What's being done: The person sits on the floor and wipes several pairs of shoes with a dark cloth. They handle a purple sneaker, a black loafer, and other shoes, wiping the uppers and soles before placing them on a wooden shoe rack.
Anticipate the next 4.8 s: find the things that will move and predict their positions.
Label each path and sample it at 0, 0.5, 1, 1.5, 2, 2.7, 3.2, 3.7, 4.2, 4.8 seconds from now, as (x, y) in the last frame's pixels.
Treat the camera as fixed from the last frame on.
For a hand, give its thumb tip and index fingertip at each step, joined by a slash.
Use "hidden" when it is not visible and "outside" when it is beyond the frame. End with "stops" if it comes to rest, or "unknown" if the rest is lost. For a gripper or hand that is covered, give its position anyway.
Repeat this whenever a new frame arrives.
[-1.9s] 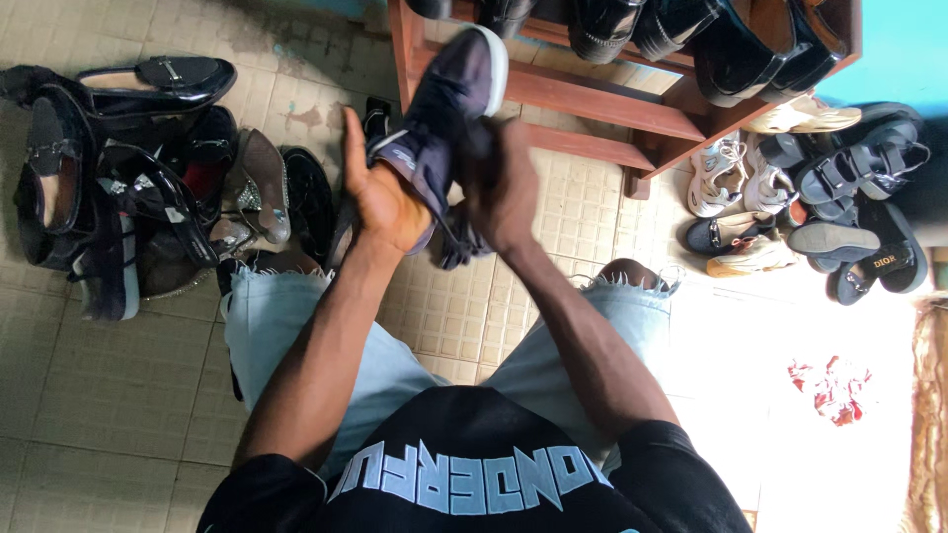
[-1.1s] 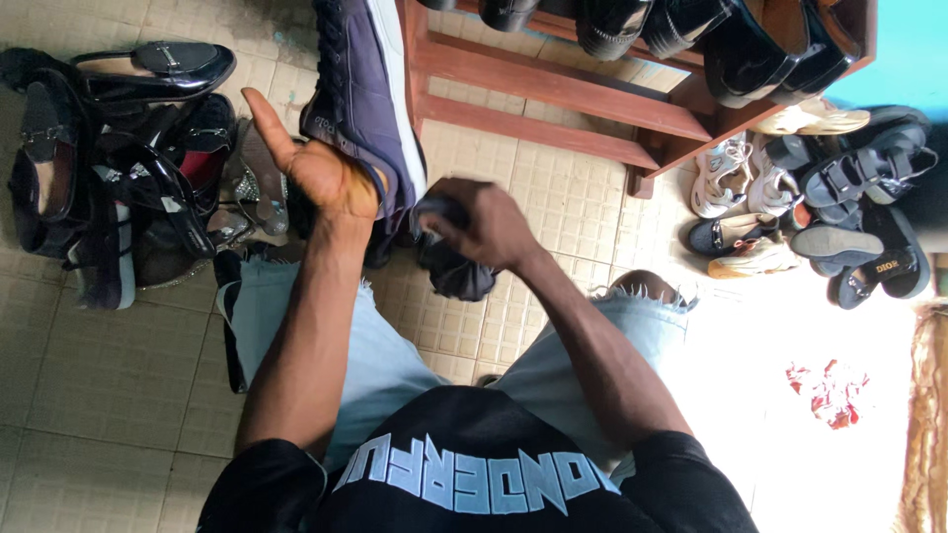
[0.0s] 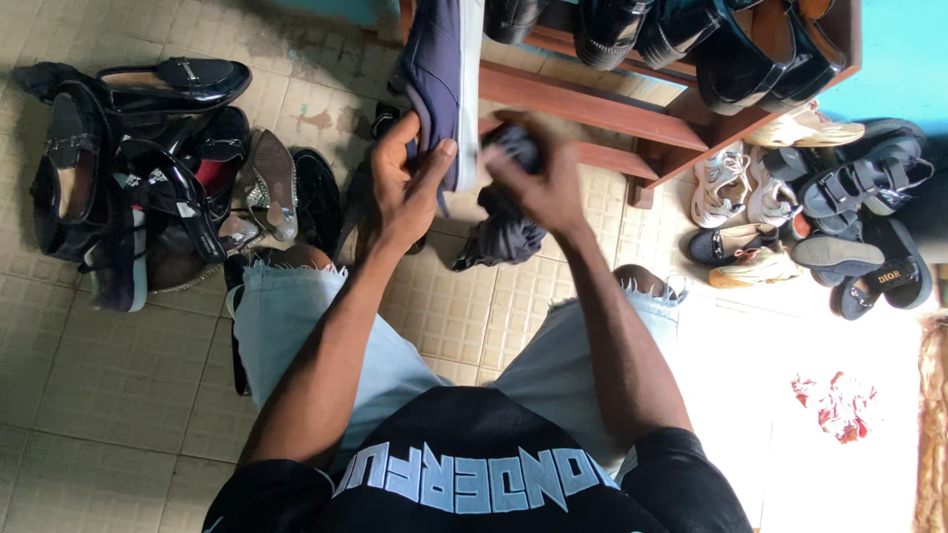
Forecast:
purple sneaker with white sole: (441, 81) (463, 96) (463, 126) (465, 146) (419, 134) (447, 173) (444, 163) (451, 117) (438, 129) (442, 102)
dark cloth: (504, 207) (503, 160) (502, 186) (504, 169) (470, 244) (477, 182) (503, 198) (480, 155) (507, 189) (535, 157)
left hand: (453, 145)/(454, 126) (449, 162)/(453, 118) (443, 161)/(456, 135) (438, 184)/(453, 139) (409, 156)/(415, 120) (444, 175)/(443, 138) (429, 159)/(435, 148) (458, 187)/(454, 133) (433, 164)/(429, 108) (455, 156)/(422, 93)
right hand: (494, 152)/(508, 118) (491, 158)/(499, 117) (502, 145)/(507, 104) (499, 166)/(497, 128) (460, 247)/(440, 199) (465, 189)/(466, 148) (498, 152)/(509, 110) (469, 155)/(474, 112) (503, 137)/(513, 105) (543, 109)/(566, 81)

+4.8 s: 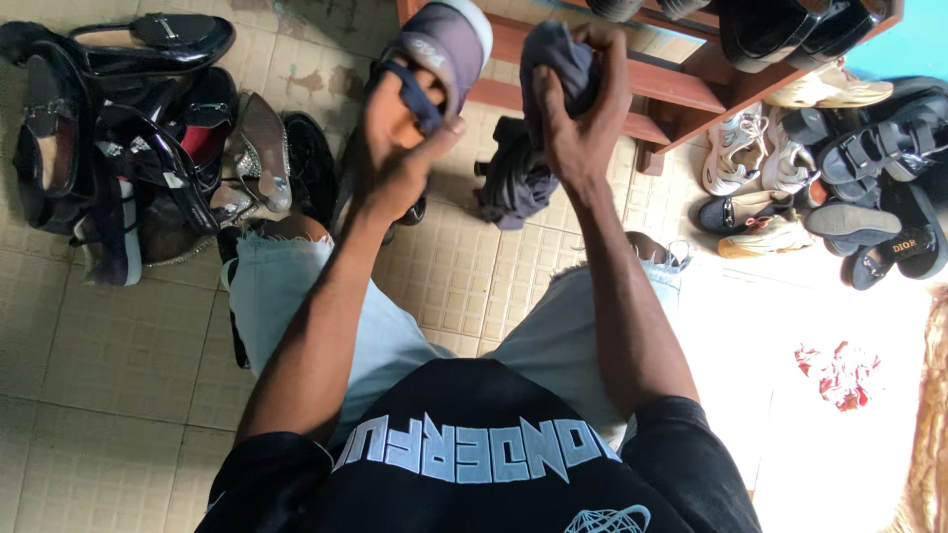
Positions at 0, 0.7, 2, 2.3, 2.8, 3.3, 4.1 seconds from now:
purple sneaker with white sole: (437, 67) (417, 97) (437, 133) (409, 126) (396, 120) (409, 125) (431, 138)
dark cloth: (536, 126) (464, 160) (493, 161) (485, 176) (442, 161) (506, 151) (509, 165)
left hand: (451, 125)/(416, 57) (407, 115)/(397, 65) (449, 121)/(435, 131) (410, 103)/(406, 109) (371, 106)/(370, 106) (357, 137)/(355, 109) (465, 194)/(435, 134)
right hand: (545, 73)/(570, 40) (455, 131)/(464, 98) (491, 106)/(497, 81) (460, 119)/(467, 100) (432, 149)/(438, 112) (521, 64)/(521, 60) (494, 83)/(510, 103)

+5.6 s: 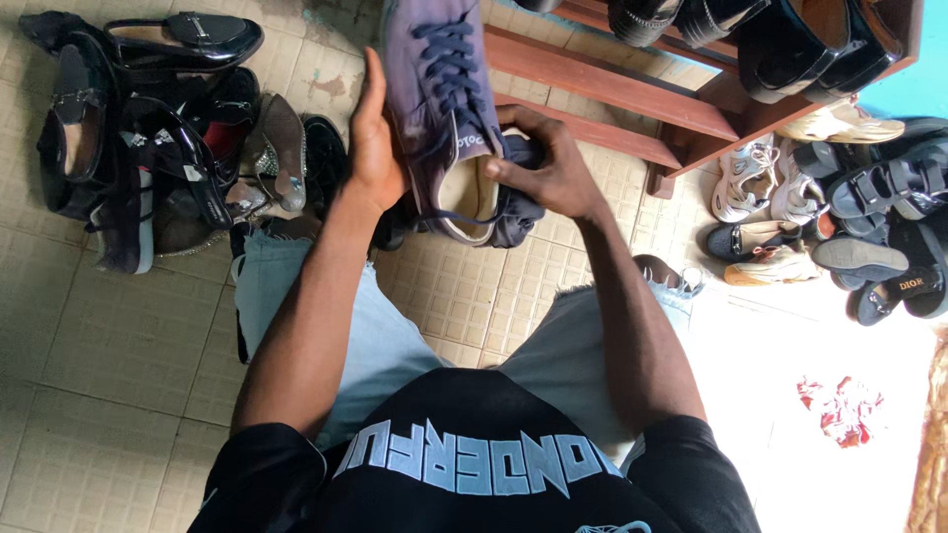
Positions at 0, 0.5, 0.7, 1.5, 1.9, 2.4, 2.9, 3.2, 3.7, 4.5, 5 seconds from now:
purple sneaker with white sole: (444, 116) (463, 138) (461, 166) (446, 169) (452, 144) (450, 153) (421, 125) (438, 124) (454, 139) (488, 46) (474, 12)
dark cloth: (515, 200) (535, 131) (502, 137) (508, 167) (518, 148) (508, 160) (496, 229) (471, 228) stops
left hand: (367, 58)/(439, 56) (447, 100)/(453, 91) (467, 120)/(481, 109) (466, 134)/(463, 109) (424, 89)/(455, 85) (437, 97)/(463, 101) (361, 61)/(402, 62) (374, 55)/(433, 61) (408, 72)/(449, 91) (478, 114)/(444, 97) (481, 133)/(460, 112)
right hand: (492, 165)/(489, 132) (529, 104)/(551, 71) (506, 138)/(504, 95) (531, 111)/(528, 74) (526, 121)/(542, 75) (514, 129)/(503, 91) (482, 191)/(477, 170) (487, 160)/(473, 160) (489, 178)/(480, 163) (515, 78)/(504, 66) (500, 22)/(494, 8)

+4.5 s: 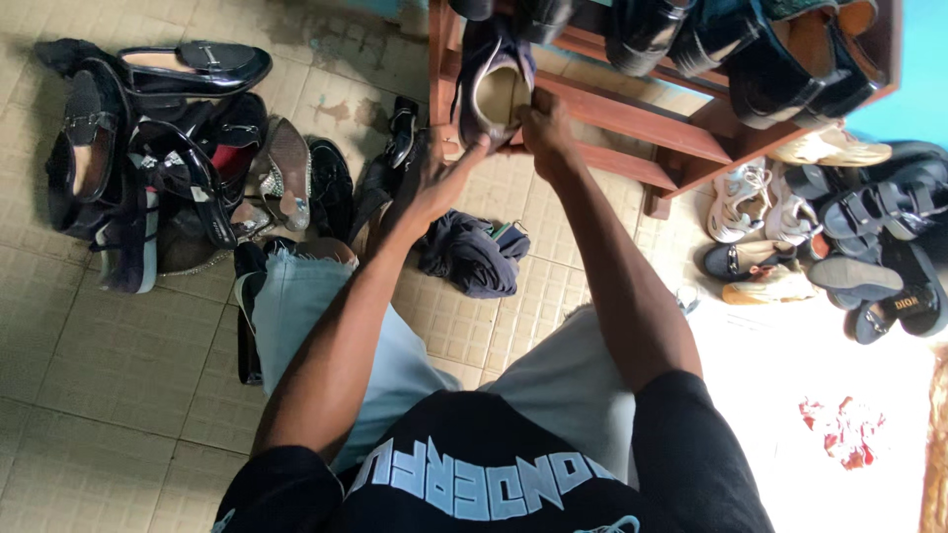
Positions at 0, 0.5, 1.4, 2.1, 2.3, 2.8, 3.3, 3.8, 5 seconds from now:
purple sneaker with white sole: (492, 81) (477, 48) (474, 47) (469, 115) (456, 120) (446, 131) (413, 96) (420, 96) (411, 126)
left hand: (482, 147)/(448, 129) (486, 166)/(464, 145) (482, 176)/(461, 149) (407, 105)/(433, 131) (410, 107)/(432, 115) (424, 113)/(448, 111) (423, 119)/(421, 110) (433, 132)/(418, 122) (360, 92)/(409, 96)
right hand: (518, 112)/(507, 100) (503, 58)/(496, 45) (488, 51)/(513, 47) (494, 149)/(487, 149) (490, 173)/(490, 164) (496, 179)/(496, 149) (447, 153)/(473, 139) (454, 146)/(469, 135) (465, 154)/(462, 136)

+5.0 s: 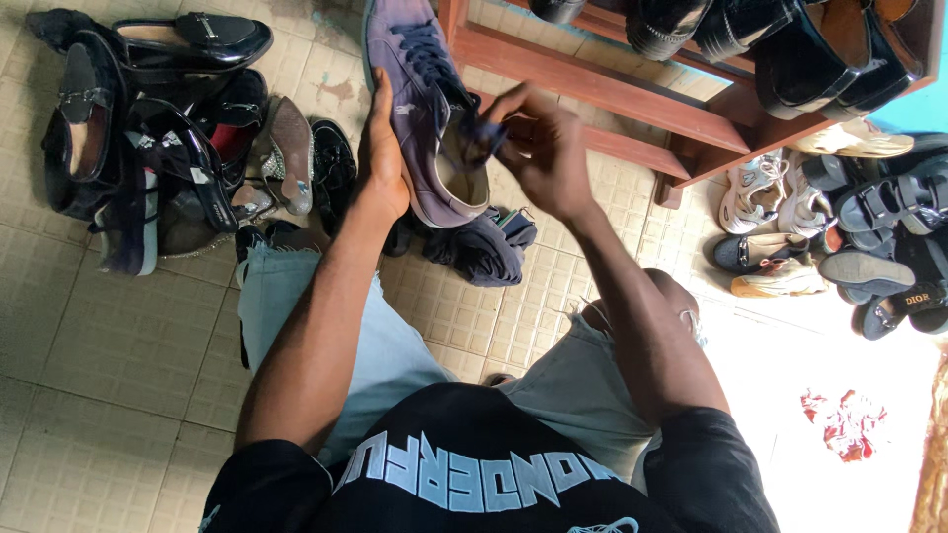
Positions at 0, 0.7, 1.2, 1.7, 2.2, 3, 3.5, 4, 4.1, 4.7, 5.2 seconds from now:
purple sneaker with white sole: (427, 111) (424, 109) (413, 106) (418, 101) (418, 94) (433, 89) (428, 96) (441, 92) (449, 96) (430, 120) (500, 100)
left hand: (376, 75)/(425, 79) (370, 71)/(421, 70) (357, 75)/(386, 69) (359, 77)/(381, 65) (367, 83)/(404, 73) (396, 105)/(397, 76) (370, 83)/(414, 57) (380, 88)/(422, 67) (391, 90)/(422, 68) (375, 73)/(437, 87) (465, 110)/(471, 121)
right hand: (485, 143)/(482, 124) (506, 171)/(496, 104) (487, 136)/(497, 117) (462, 159)/(462, 141) (464, 159)/(452, 105) (475, 147)/(467, 120) (469, 144)/(455, 108) (467, 149)/(458, 125) (470, 147)/(458, 126) (470, 176)/(473, 144) (526, 138)/(514, 120)

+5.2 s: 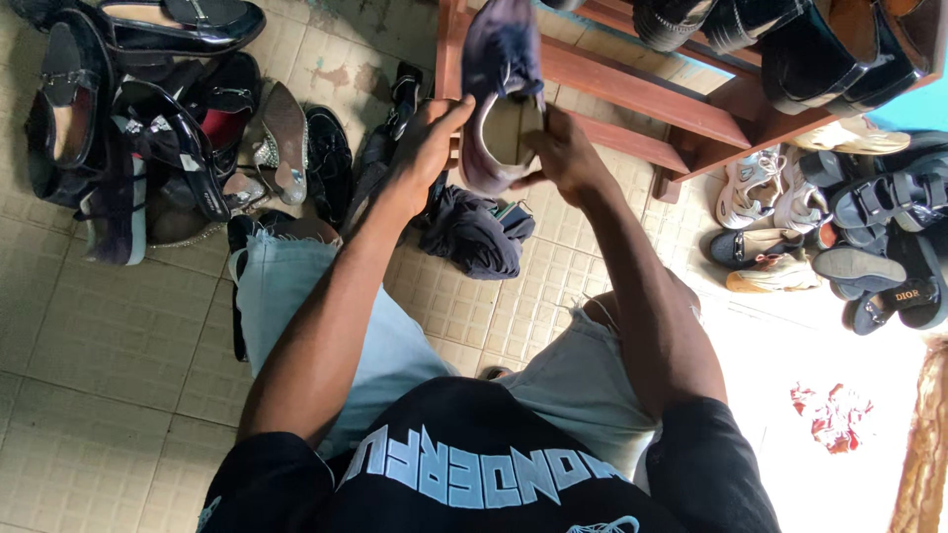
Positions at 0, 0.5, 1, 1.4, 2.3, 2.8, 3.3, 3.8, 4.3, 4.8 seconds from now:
purple sneaker with white sole: (501, 96) (492, 49) (480, 26) (477, 26) (448, 55) (448, 55) (448, 55) (448, 55) (448, 55) hidden
purple sneaker with white sole: (116, 216) (116, 216) (116, 216) (116, 216) (116, 216) (116, 216) (133, 235) (153, 215) (143, 154) (507, 79)
left hand: (465, 106)/(470, 117) (473, 135)/(456, 128) (477, 146)/(461, 135) (480, 144)/(462, 133) (363, 90)/(351, 79) (195, 149)/(196, 130) (157, 232)/(143, 233) (185, 246)/(161, 252) (177, 188)/(146, 189) (444, 179)/(429, 165)
right hand: (526, 136)/(515, 117) (515, 46)/(509, 43) (497, 23)/(492, 25) (461, 71)/(498, 13) (401, 72)/(380, 86) (374, 74)/(331, 104) (336, 122)/(305, 148) (383, 117)/(358, 133) (351, 136)/(339, 122) (560, 70)/(509, 36)

